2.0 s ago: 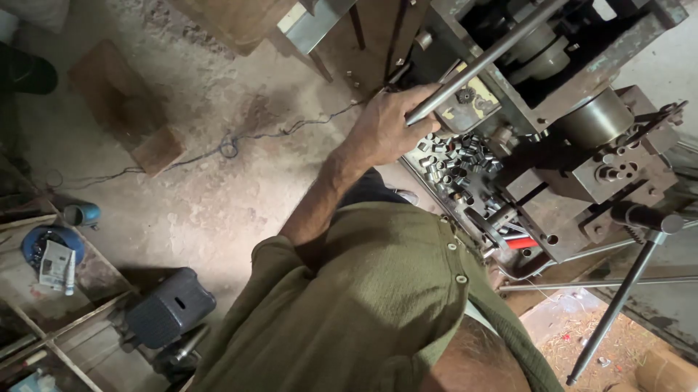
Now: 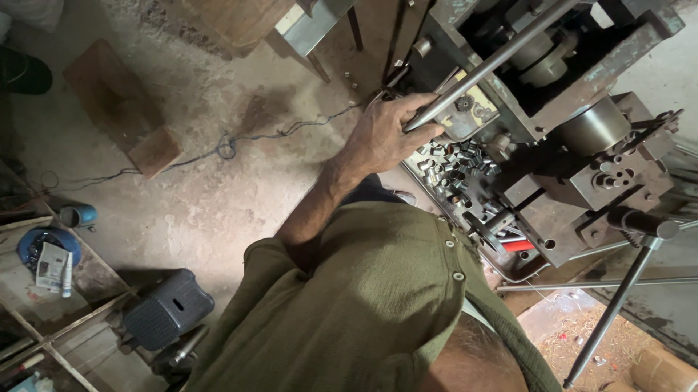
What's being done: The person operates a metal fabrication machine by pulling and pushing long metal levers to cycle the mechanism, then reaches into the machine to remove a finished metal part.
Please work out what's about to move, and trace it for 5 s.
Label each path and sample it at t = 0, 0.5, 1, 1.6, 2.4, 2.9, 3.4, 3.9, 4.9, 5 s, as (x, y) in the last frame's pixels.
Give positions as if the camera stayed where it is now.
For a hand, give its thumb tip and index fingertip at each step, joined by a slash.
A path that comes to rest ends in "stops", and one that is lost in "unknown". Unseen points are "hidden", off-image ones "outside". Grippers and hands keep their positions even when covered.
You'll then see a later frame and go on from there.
long shiny steel lever: (491, 63) (474, 78) (409, 73) (460, 61) (449, 57) (448, 50) (446, 56) (433, 47) (448, 81) (441, 77)
small metal sleeve: hidden hidden hidden hidden hidden hidden hidden hidden (462, 223) (444, 195)
left hand: (439, 132)/(438, 100) (437, 134)/(435, 99) (389, 127)/(384, 91) (415, 129)/(410, 94) (399, 132)/(390, 120) (393, 131)/(388, 122) (391, 131)/(383, 122) (387, 124)/(382, 115) (414, 137)/(404, 122) (408, 132)/(397, 117)

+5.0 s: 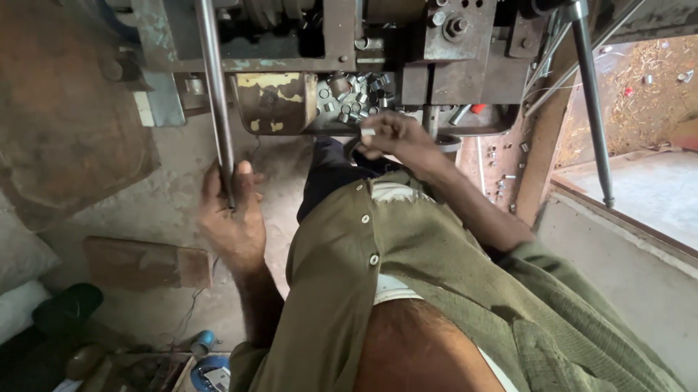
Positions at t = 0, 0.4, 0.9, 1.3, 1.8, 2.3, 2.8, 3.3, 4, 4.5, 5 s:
long shiny steel lever: (216, 89) (181, 92) (189, 90) (187, 88) (171, 89) (185, 97) (182, 110) (185, 97) (175, 80) (173, 55) (181, 46)
round metal handwheel: (438, 145) (438, 145) (438, 145) (438, 145) (438, 145) (438, 145) (405, 140) (412, 140) (413, 141) (412, 146) (392, 152)
left hand: (246, 164)/(232, 155) (212, 164)/(200, 156) (216, 165)/(207, 155) (206, 164)/(188, 157) (194, 166)/(170, 160) (200, 156)/(176, 153) (192, 163)/(175, 159) (189, 167)/(183, 161) (179, 176)/(182, 171) (173, 174)/(180, 173) (288, 140)/(283, 132)
right hand: (372, 135)/(368, 124) (353, 75)/(354, 61) (351, 73)/(350, 44) (357, 121)/(350, 97) (418, 187)/(412, 186) (440, 181)/(435, 180) (404, 143)/(400, 138) (397, 154)/(391, 140) (394, 150)/(392, 145) (391, 157)/(387, 149) (363, 166)/(362, 161)

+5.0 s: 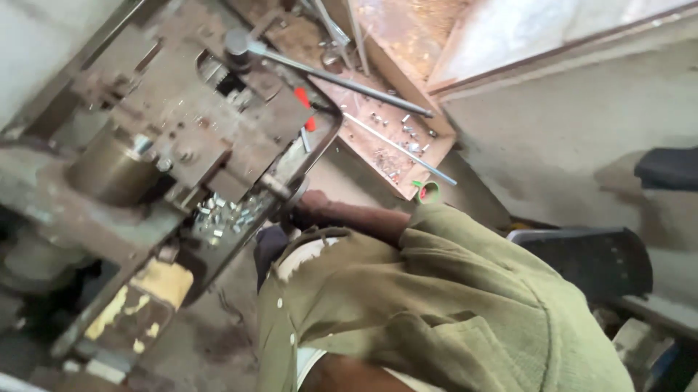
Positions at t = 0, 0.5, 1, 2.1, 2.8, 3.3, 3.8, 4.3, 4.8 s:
long shiny steel lever: (7, 333) outside outside (23, 317) (51, 219) (13, 307) (34, 336) (28, 345) (12, 347)
round metal handwheel: (293, 200) (291, 200) (286, 195) (300, 182) (341, 166) (319, 172) (317, 186) (317, 179) (312, 182)
left hand: (145, 331)/(148, 315) (184, 285)/(185, 277) (176, 303)/(179, 292) (128, 357)/(138, 336) (87, 334)/(97, 318) outside outside outside outside
right hand: (295, 217)/(292, 212) (291, 213)/(293, 209) (292, 212)/(286, 206) (298, 200)/(290, 194) (332, 175)/(327, 167) (315, 182)/(308, 174) (307, 189)/(303, 188) (305, 210)/(305, 206) (312, 205)/(307, 191)

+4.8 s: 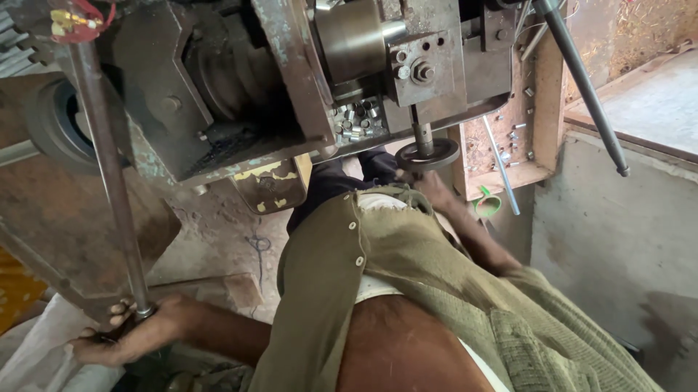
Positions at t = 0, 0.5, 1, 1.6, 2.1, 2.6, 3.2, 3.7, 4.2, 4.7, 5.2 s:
left hand: (161, 298)/(77, 345) (69, 352)/(73, 324) (162, 305)/(71, 348) (68, 347)/(91, 327) (69, 342)/(85, 315) (104, 322)/(82, 331) (74, 339)/(87, 318) (75, 348)/(82, 322) (75, 344)/(91, 321) (71, 340)/(96, 322) (75, 343)/(96, 321)
right hand: (400, 172)/(400, 155) (477, 148)/(439, 157) (478, 143)/(454, 171) (480, 140)/(457, 170) (408, 164)/(404, 169) (400, 170)/(396, 169) (427, 175)/(423, 163) (454, 156)/(432, 165) (472, 141)/(452, 174) (435, 158)/(421, 171) (408, 173)/(398, 170)

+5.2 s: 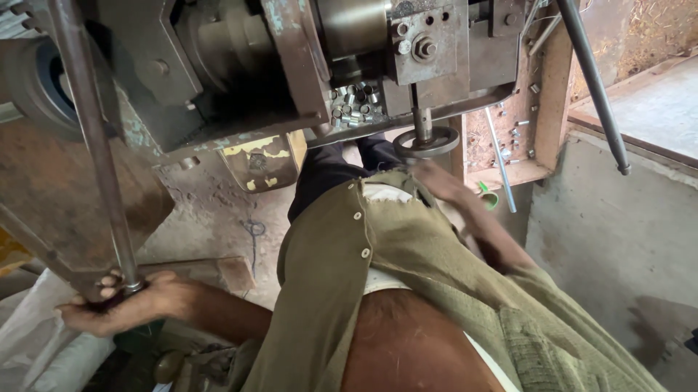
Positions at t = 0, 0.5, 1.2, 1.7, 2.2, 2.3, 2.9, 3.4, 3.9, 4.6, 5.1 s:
left hand: (66, 317)/(87, 296) (58, 314)/(77, 295) (56, 314)/(76, 295) (63, 318)/(69, 291) (66, 317)/(82, 294) (72, 316)/(72, 292) (59, 311)/(81, 295) (60, 316)/(75, 293) (57, 317)/(79, 298) (73, 322)/(67, 295) (64, 312)/(72, 294)
right hand: (411, 160)/(401, 156) (416, 162)/(415, 150) (477, 132)/(441, 149) (466, 133)/(438, 150) (442, 165)/(432, 160) (415, 172)/(407, 161) (437, 163)/(431, 161) (466, 137)/(434, 146) (479, 130)/(451, 162) (442, 163)/(431, 164) (402, 154)/(394, 152)

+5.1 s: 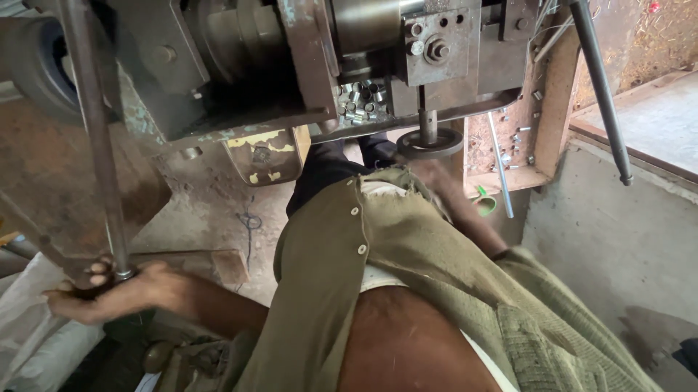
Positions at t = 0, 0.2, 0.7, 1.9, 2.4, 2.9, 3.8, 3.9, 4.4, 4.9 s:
left hand: (60, 301)/(69, 282) (58, 306)/(67, 283) (50, 304)/(66, 280) (59, 305)/(65, 278) (100, 294)/(71, 291) (60, 304)/(57, 281) (51, 303)/(64, 279) (66, 308)/(56, 285) (76, 299)/(89, 280) (47, 295)/(71, 282)
right hand: (405, 152)/(397, 150) (442, 156)/(433, 147) (474, 136)/(439, 140) (439, 145)/(430, 145) (422, 147)/(412, 143) (411, 157)/(409, 150) (444, 144)/(426, 154) (407, 148)/(400, 152) (412, 146)/(409, 148) (437, 157)/(429, 156)

